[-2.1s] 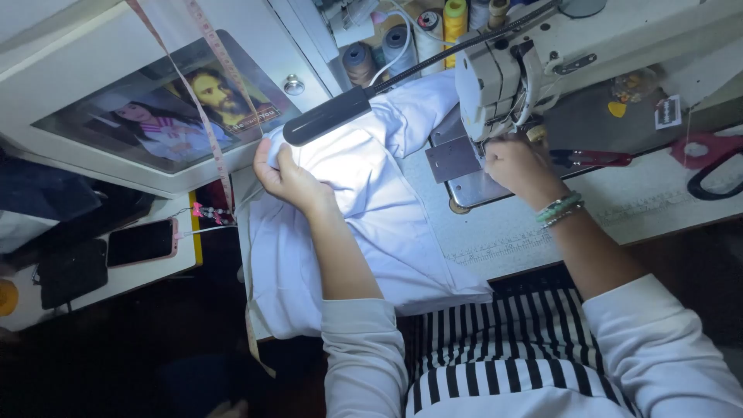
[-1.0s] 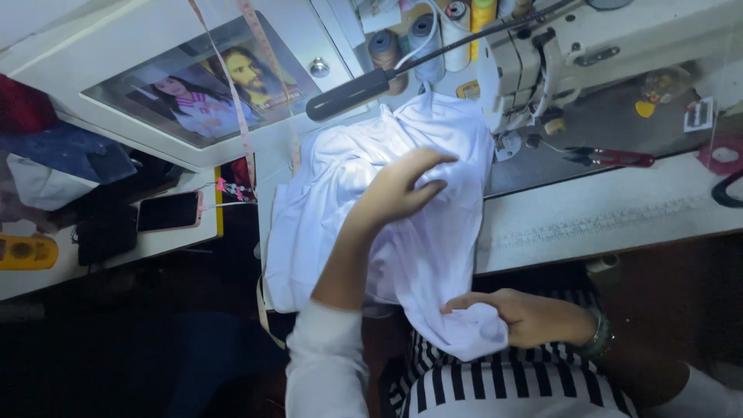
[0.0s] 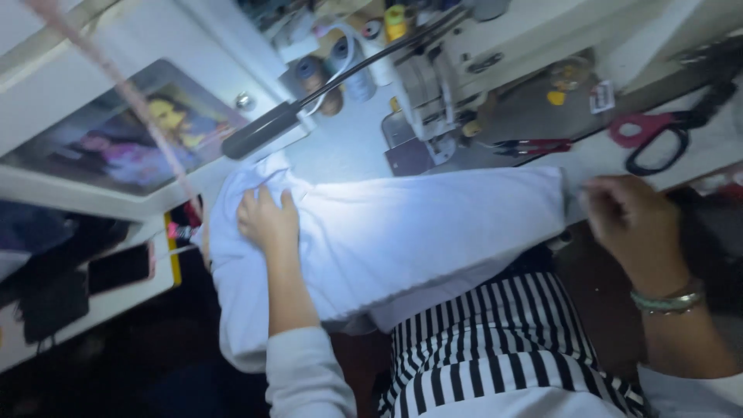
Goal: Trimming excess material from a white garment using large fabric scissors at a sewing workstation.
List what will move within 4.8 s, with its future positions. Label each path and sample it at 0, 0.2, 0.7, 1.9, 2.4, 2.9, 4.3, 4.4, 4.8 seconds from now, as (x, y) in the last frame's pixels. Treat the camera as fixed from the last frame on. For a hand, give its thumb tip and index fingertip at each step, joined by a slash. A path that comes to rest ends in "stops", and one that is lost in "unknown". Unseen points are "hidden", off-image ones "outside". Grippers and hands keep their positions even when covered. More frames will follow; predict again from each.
white garment: (366, 244) (359, 244) (364, 248) (335, 248) (323, 248) (317, 250) (319, 255) stops
large fabric scissors with pink-wrapped handle: (679, 120) (679, 120) (681, 124) hidden hidden (611, 273) (565, 264) stops
left hand: (286, 193)/(265, 187) (302, 193)/(289, 190) (327, 196)/(295, 181) (314, 244)/(286, 216) (298, 226)/(279, 206) (318, 226)/(305, 206) (329, 232)/(306, 206) stops
right hand: (590, 194)/(589, 187) (674, 156)/(674, 148) (633, 134)/(652, 130) unknown

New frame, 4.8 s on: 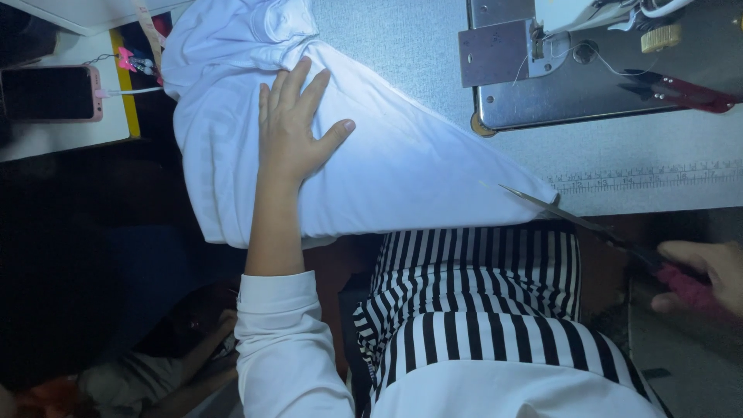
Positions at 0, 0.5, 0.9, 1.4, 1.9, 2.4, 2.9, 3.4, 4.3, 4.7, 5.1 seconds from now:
large fabric scissors with pink-wrapped handle: (618, 243) (618, 242) (621, 244) (602, 232) (594, 235) (595, 236) (593, 231) (564, 217) (573, 215) (555, 205) (564, 210)
left hand: (353, 123)/(328, 75) (355, 123)/(330, 75) (356, 124)/(332, 75) (357, 126)/(333, 77) (357, 129)/(334, 79) (359, 129)/(335, 80) (360, 128)/(336, 79) (358, 129)/(336, 79) (353, 94)/(331, 49) (354, 102)/(333, 53) (355, 108)/(333, 55)
right hand: (644, 304)/(656, 286) (646, 302)/(666, 297) (644, 301)/(664, 292) (631, 295)/(647, 278) (612, 299)/(635, 286) (617, 296)/(639, 292) (618, 291)/(633, 286) (582, 279)/(600, 270) (598, 279)/(624, 279) (572, 268)/(594, 259) (576, 271)/(600, 264)

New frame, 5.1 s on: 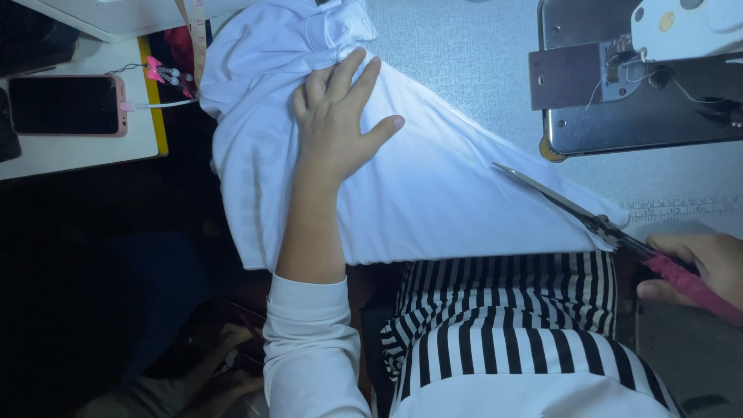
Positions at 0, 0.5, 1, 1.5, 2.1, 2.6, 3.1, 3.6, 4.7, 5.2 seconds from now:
large fabric scissors with pink-wrapped handle: (602, 225) (604, 227) (576, 205) (578, 207) (569, 200) (550, 188) (551, 190) (549, 187) (520, 166) (510, 165)
right hand: (619, 288)/(642, 281) (635, 289)/(654, 289) (600, 270)/(629, 261) (603, 269)/(628, 266) (594, 264)/(622, 263) (574, 252)/(596, 246) (578, 250)/(601, 248) (574, 245)/(599, 247) (547, 225)/(586, 218) (532, 222)/(574, 220)

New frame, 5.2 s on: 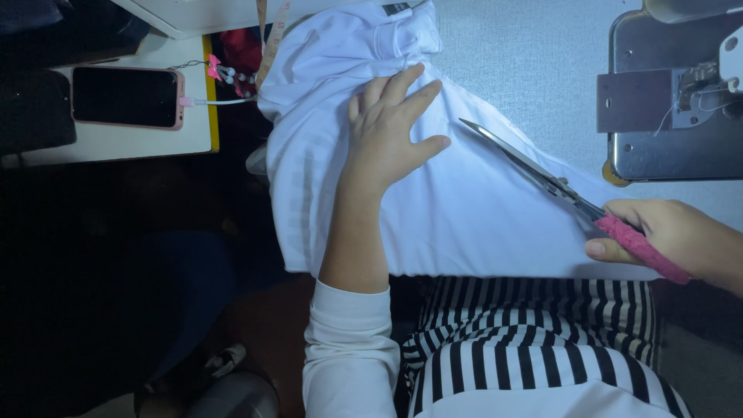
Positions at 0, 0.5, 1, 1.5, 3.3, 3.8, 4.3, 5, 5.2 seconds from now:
white garment: (418, 180) (417, 180) (424, 195) (433, 181) hidden hidden (419, 187) (421, 180) (421, 181)
large fabric scissors with pink-wrapped handle: (560, 187) (562, 189) (599, 232) (643, 277) (620, 255) (617, 255) (618, 258) (614, 250) (601, 238)
left hand: (447, 143)/(439, 89) (449, 145)/(437, 83) (457, 165)/(452, 134) (462, 108)/(437, 42) unknown
right hand: (580, 247)/(626, 248) (582, 250)/(632, 252) (619, 292)/(635, 294) (665, 343)/(689, 347) (655, 327)/(682, 323) (652, 330)/(667, 320) (646, 327)/(678, 327) (648, 319)/(675, 322) (636, 309)/(658, 310)

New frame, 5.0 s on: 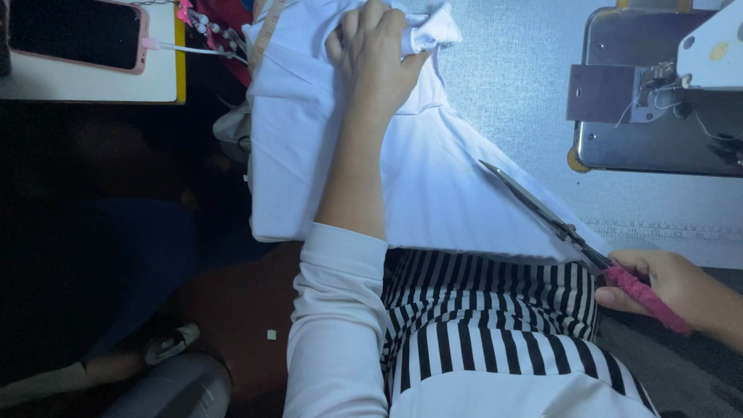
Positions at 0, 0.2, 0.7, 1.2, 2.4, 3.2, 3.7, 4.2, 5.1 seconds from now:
white garment: (395, 151) (394, 152) (394, 154) (397, 153) (397, 153) (397, 154) (396, 154) (397, 152) (442, 191)
large fabric scissors with pink-wrapped handle: (567, 232) (556, 220) (555, 224) (555, 223) (532, 201) (532, 202) (510, 186) (506, 185) (566, 252)
left hand: (436, 48)/(403, 44) (433, 52)/(404, 44) (433, 51)/(405, 44) (431, 52)/(403, 47) (432, 46)/(402, 44) (433, 46)/(403, 45) (432, 48)/(405, 39) (432, 45)/(403, 42) (489, 102)/(524, 86)
right hand: (590, 295)/(612, 298) (580, 285)/(599, 288) (575, 289)/(585, 285) (576, 286)/(616, 288) (553, 265)/(591, 264) (548, 263)/(598, 264) (529, 249)/(569, 246) (521, 243)/(560, 247) (583, 309)/(600, 316)

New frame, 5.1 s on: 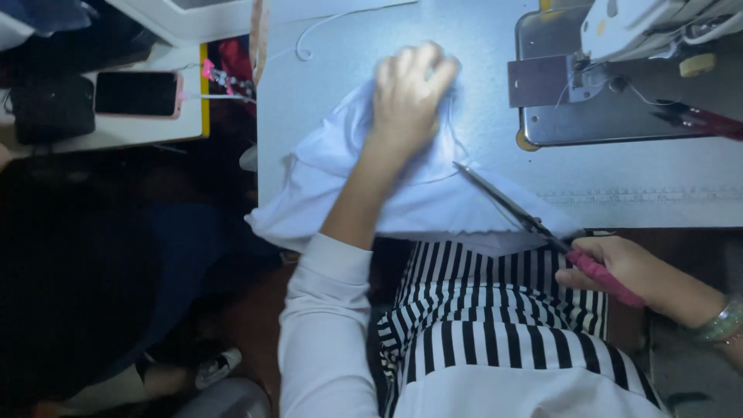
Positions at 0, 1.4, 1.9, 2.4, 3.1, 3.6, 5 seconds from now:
large fabric scissors with pink-wrapped handle: (532, 223) (549, 240) (546, 236) (528, 229) (509, 217) stops
left hand: (427, 96)/(448, 78) (465, 155)/(452, 145) (444, 134)/(436, 126) (440, 129)/(428, 123) (436, 121)/(425, 122) stops
right hand: (553, 274)/(572, 282) (570, 297)/(595, 297) (567, 299)/(600, 298) (537, 287)/(568, 288) (520, 276)/(527, 275) (511, 272)/(511, 266) (515, 272)/(538, 279)

